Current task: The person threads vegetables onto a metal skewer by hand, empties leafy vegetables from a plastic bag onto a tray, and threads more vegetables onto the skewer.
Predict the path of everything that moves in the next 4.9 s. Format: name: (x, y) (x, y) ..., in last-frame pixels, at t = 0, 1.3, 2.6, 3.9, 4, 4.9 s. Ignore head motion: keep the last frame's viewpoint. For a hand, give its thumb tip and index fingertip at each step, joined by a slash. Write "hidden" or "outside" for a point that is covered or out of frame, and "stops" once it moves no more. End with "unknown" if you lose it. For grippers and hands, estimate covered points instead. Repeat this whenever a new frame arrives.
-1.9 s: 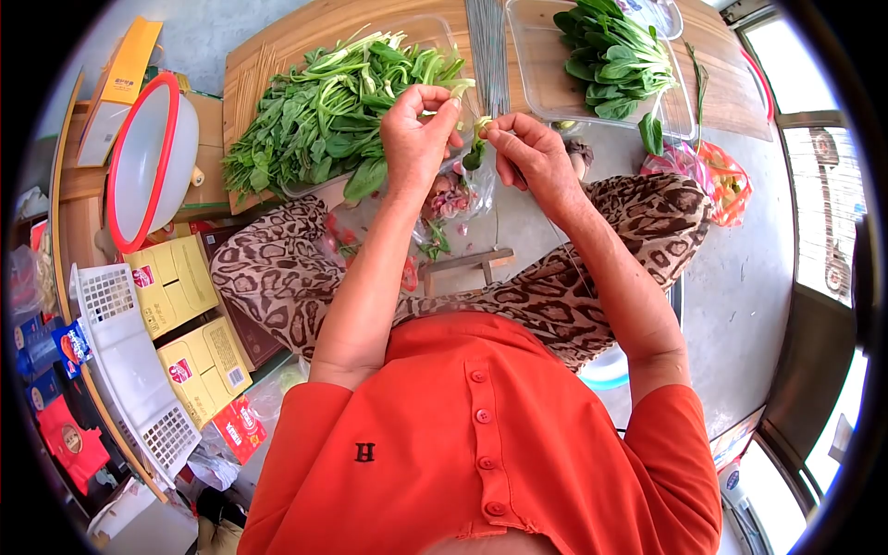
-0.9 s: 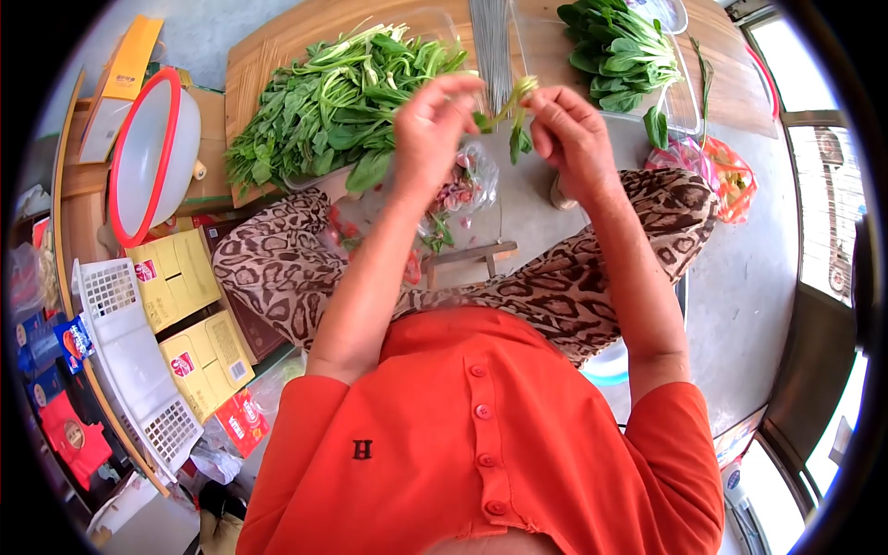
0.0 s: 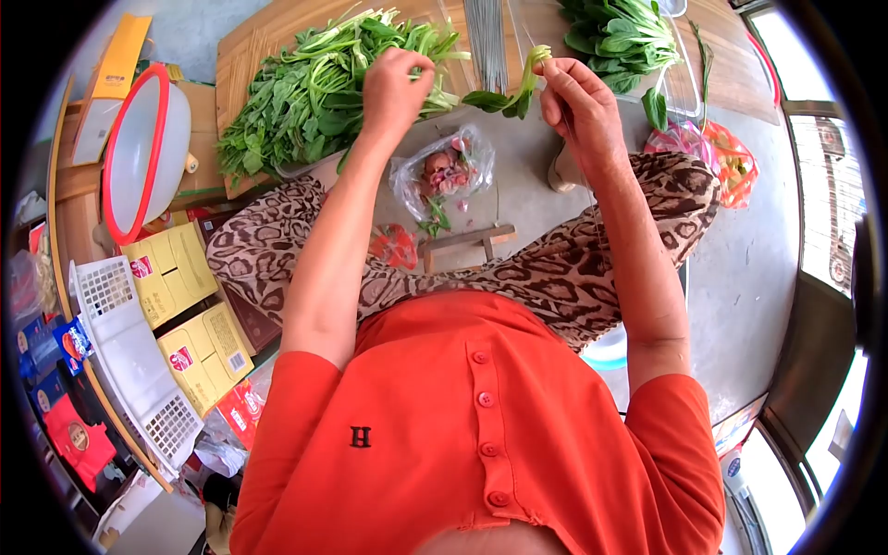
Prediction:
metal skewer with greens: (569, 125) (526, 155) (529, 152) (550, 142) (547, 145) (537, 155)
leafy green stalk: (422, 72) hidden (465, 94) hidden hidden hidden
leafy green stalk: hidden hidden hidden (442, 88) (447, 87) (461, 83)
right hand: (553, 67)/(538, 74) (492, 99)/(476, 104) (494, 94)/(485, 102) (528, 81)/(514, 87) (519, 86)/(507, 92) (504, 93)/(494, 101)

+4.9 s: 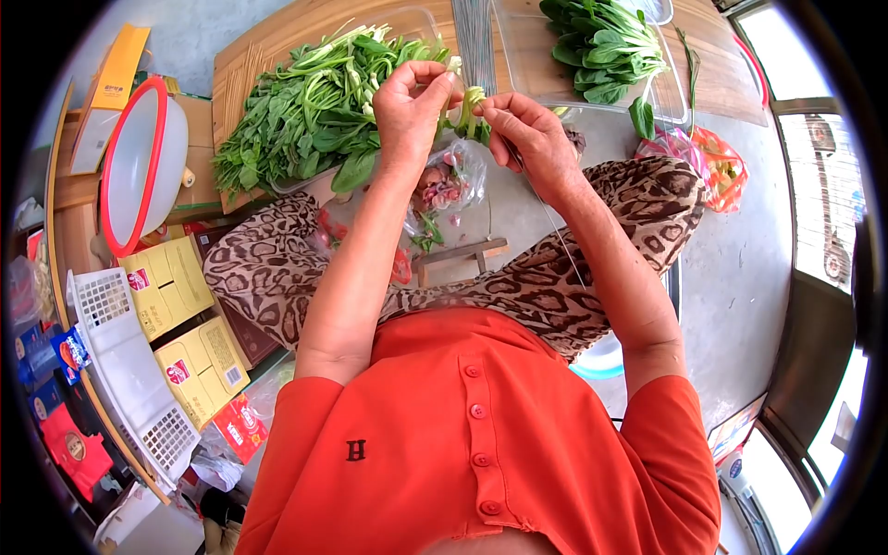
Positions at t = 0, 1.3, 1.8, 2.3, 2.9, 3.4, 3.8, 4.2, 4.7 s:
metal skewer with greens: (524, 169) (562, 151) (560, 143) (547, 152) (527, 157) (526, 158) (525, 159) (524, 160) (564, 140)
leafy green stalk: hidden hidden hidden (429, 56) (459, 113) (461, 117) (461, 118) (457, 120) hidden
left hand: (451, 74)/(447, 73) (423, 94)/(429, 89) (429, 88)/(434, 89) (425, 62)/(427, 55) (452, 77)/(459, 73) (456, 81)/(458, 81) (457, 83)/(457, 82) (454, 85)/(453, 78) (412, 80)/(416, 62)
right hand: (491, 109)/(482, 117) (546, 82)/(529, 86) (542, 83)/(526, 88) (525, 90)/(511, 98) (500, 106)/(485, 113) (496, 107)/(483, 115) unknown

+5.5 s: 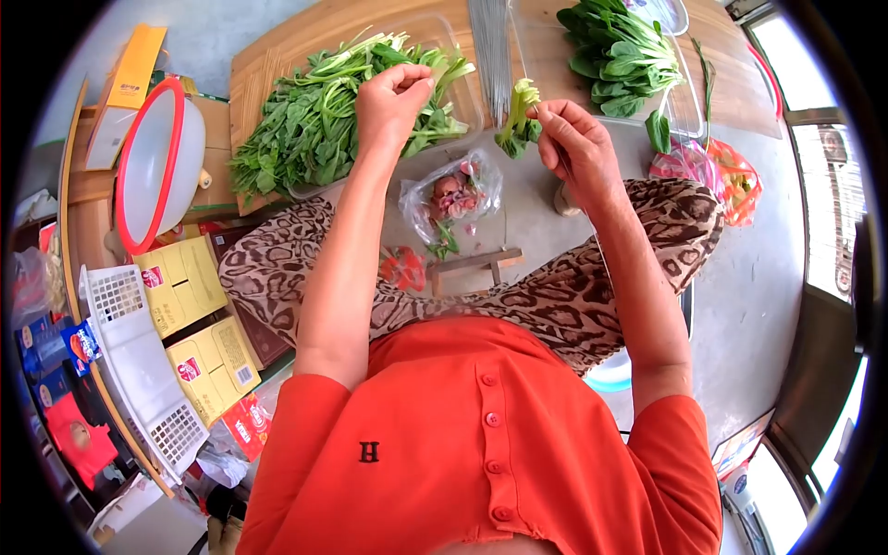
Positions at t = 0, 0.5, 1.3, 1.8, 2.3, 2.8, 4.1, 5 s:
metal skewer with greens: (563, 161) (541, 174) (540, 172) (536, 174) (549, 187) (611, 178) (540, 185) (538, 181)
leafy green stalk: (427, 86) (466, 105) (478, 120) hidden hidden hidden hidden hidden
leafy green stalk: hidden hidden hidden hidden hidden hidden (440, 108) (461, 122)
left hand: (433, 83)/(430, 76) (465, 90)/(459, 84) (477, 99)/(475, 91) (473, 101)/(489, 98) (491, 132)/(503, 132) (421, 93)/(429, 86) (443, 88)/(452, 84) (460, 101)/(466, 90)
right hand: (546, 111)/(531, 118) (518, 128)/(502, 131) (516, 125)/(503, 132) (523, 133)/(503, 147) (522, 146)/(511, 165) (594, 125)/(575, 142) (513, 136)/(504, 154) (512, 136)/(501, 154)

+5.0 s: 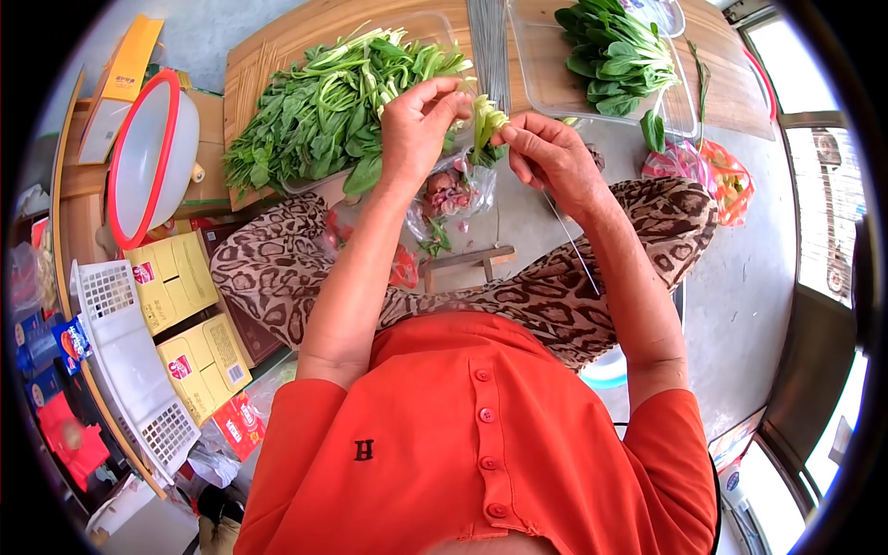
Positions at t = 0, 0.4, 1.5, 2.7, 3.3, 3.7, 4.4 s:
metal skewer with greens: (534, 175) (591, 157) (550, 153) hidden (548, 165) (593, 152) (552, 158)
leafy green stalk: (458, 117) (505, 101) hidden hidden hidden hidden hidden
leafy green stalk: hidden hidden (398, 70) (437, 111) (471, 117) hidden hidden
left hand: (458, 95)/(464, 85) (423, 74)/(431, 56) (401, 69)/(397, 64) (438, 85)/(456, 85) (446, 96)/(460, 71) (442, 98)/(444, 97) (413, 88)/(412, 82)
right hand: (509, 130)/(498, 148) (573, 100)/(555, 109) (534, 108)/(518, 122) unknown

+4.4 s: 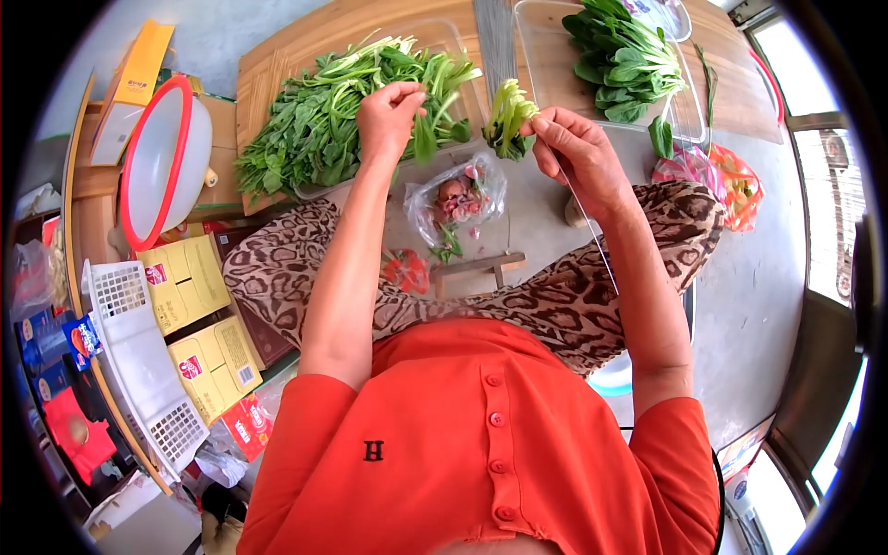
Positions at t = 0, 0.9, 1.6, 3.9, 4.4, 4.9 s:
metal skewer with greens: (559, 166) hidden (545, 178) (531, 184) stops
leafy green stalk: (422, 125) (450, 126) (472, 119) hidden hidden hidden
left hand: (423, 97)/(422, 91) (452, 93)/(451, 86) (463, 100)/(471, 86) (448, 90)/(451, 88) (447, 89)/(450, 88) (457, 96)/(456, 91)

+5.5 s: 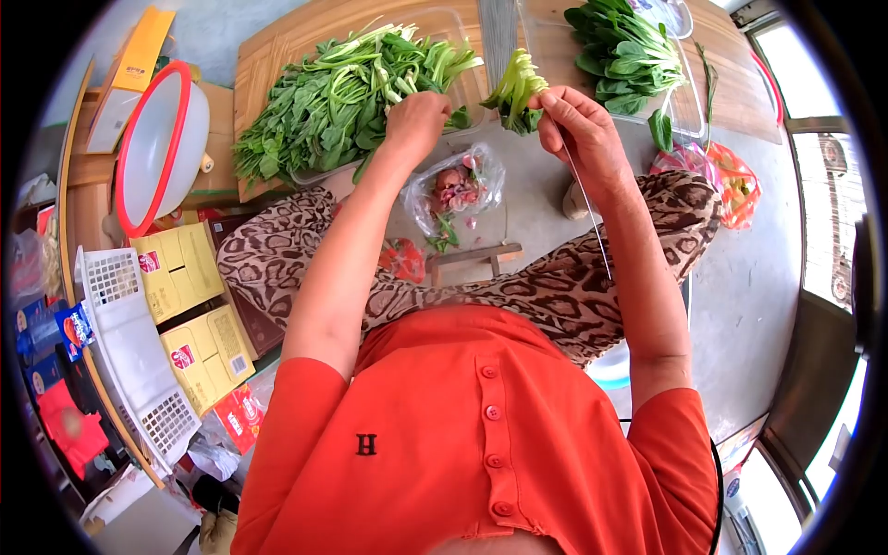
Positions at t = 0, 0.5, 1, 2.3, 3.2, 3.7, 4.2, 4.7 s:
metal skewer with greens: (566, 150) (567, 151) (556, 154) (526, 173) (526, 177) stops
leafy green stalk: hidden hidden (403, 122) (421, 105) (432, 110) (430, 112) (425, 112) (423, 116)
left hand: (436, 113)/(445, 113) (421, 95)/(428, 95) (395, 126)/(395, 111) (421, 83)/(415, 77) (420, 87)/(422, 76) (420, 89)/(419, 79) (427, 93)/(412, 76) (429, 96)/(416, 80)
right hand: (549, 95)/(533, 106) (549, 96)/(533, 108) (537, 100)/(521, 114) (498, 131)/(489, 148) (497, 135)/(486, 151) (494, 137)/(485, 153) unknown

